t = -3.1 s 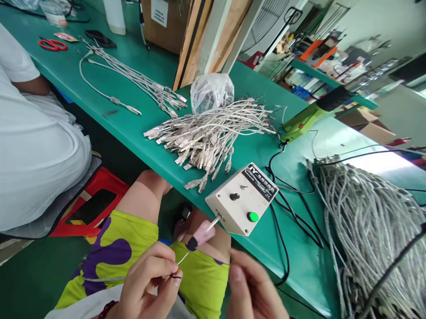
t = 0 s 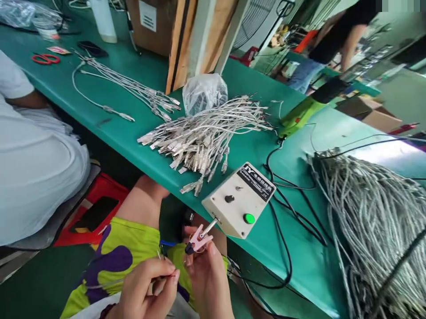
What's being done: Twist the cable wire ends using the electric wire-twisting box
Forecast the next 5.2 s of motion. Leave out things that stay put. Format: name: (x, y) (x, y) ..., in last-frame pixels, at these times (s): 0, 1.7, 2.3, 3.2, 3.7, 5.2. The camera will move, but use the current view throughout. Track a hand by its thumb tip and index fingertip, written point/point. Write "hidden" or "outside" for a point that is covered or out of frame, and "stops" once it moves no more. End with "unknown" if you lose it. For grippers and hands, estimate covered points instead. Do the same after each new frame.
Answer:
silver USB cable with stripped wire ends: (114, 283) (113, 283) (114, 278) (119, 272) (113, 271) (111, 280)
left hand: (171, 268)/(173, 272) (171, 273)/(175, 282) (179, 284)/(185, 292) (178, 278)/(182, 285) (175, 265)/(174, 273) (172, 278)/(176, 286)
right hand: (211, 238)/(189, 232) (213, 278)/(208, 269) (189, 264)/(187, 282) (189, 294)/(185, 292) (212, 244)/(196, 268) (198, 287)/(195, 273)

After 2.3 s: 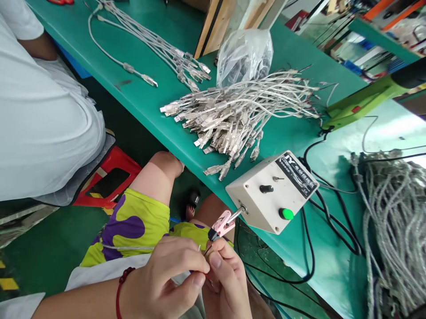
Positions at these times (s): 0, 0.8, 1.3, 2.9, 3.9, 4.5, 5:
left hand: (202, 266)/(207, 274) (199, 259)/(203, 267) (196, 246)/(196, 255) (194, 259)/(199, 268) (196, 247)/(200, 259) (201, 235)/(201, 244) (198, 238)/(202, 248)
right hand: (212, 248)/(205, 262) (209, 275)/(205, 273) (239, 232)/(215, 251) (214, 268)/(212, 255) (241, 217)/(210, 204) (244, 215)/(205, 211) (276, 232)/(274, 209)

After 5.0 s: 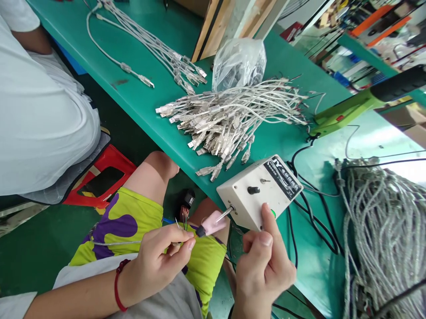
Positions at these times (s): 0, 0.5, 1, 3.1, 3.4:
silver USB cable with stripped wire ends: (126, 243) (116, 249) (117, 261) (271, 133) (248, 88)
left hand: (188, 236)/(191, 245) (181, 250)/(184, 259) (186, 256)/(189, 266) unknown
right hand: (261, 230)/(261, 209) (218, 254)/(210, 242) (195, 254)/(190, 254) unknown

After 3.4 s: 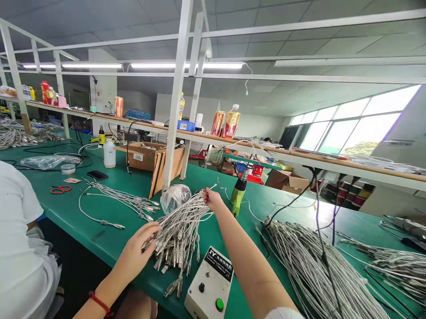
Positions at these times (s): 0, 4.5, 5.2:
left hand: (154, 237)/(162, 229) outside outside
right hand: (201, 183)/(200, 186) outside outside

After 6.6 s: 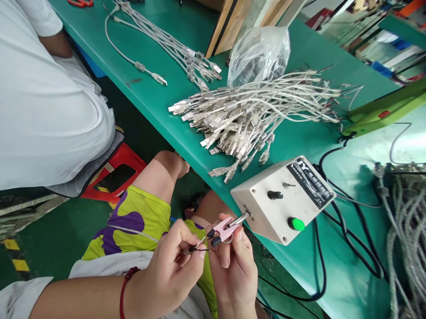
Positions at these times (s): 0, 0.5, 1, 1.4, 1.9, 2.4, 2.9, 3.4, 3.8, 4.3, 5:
silver USB cable with stripped wire ends: (141, 232) (141, 233) (138, 238) (136, 238) (137, 233) (138, 230) (142, 226) (146, 222) (148, 223) (147, 224) (138, 233)
left hand: (199, 245)/(192, 254) (198, 246)/(191, 255) (190, 265)/(186, 269) (193, 267)/(195, 265) (194, 277)/(197, 284) (191, 259)/(189, 262) (194, 250)/(192, 256) (195, 249)/(198, 254) (199, 246)/(202, 253) (196, 249)/(197, 255) (188, 267)/(188, 272)

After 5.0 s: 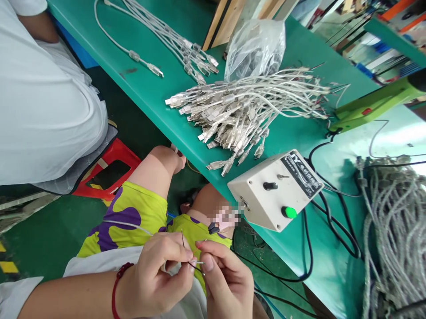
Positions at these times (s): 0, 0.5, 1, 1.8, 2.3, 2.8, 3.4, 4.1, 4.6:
left hand: (188, 258)/(189, 262) (187, 257)/(192, 266) (190, 241)/(193, 247) (194, 239)/(196, 241) (192, 243)/(192, 246) (191, 257)/(194, 265) (199, 270)/(198, 268) (199, 268)/(199, 273) (191, 247)/(194, 254)
right hand: (202, 255)/(196, 247) (199, 247)/(194, 249) (242, 209)/(215, 206) (251, 229)/(212, 245) unknown

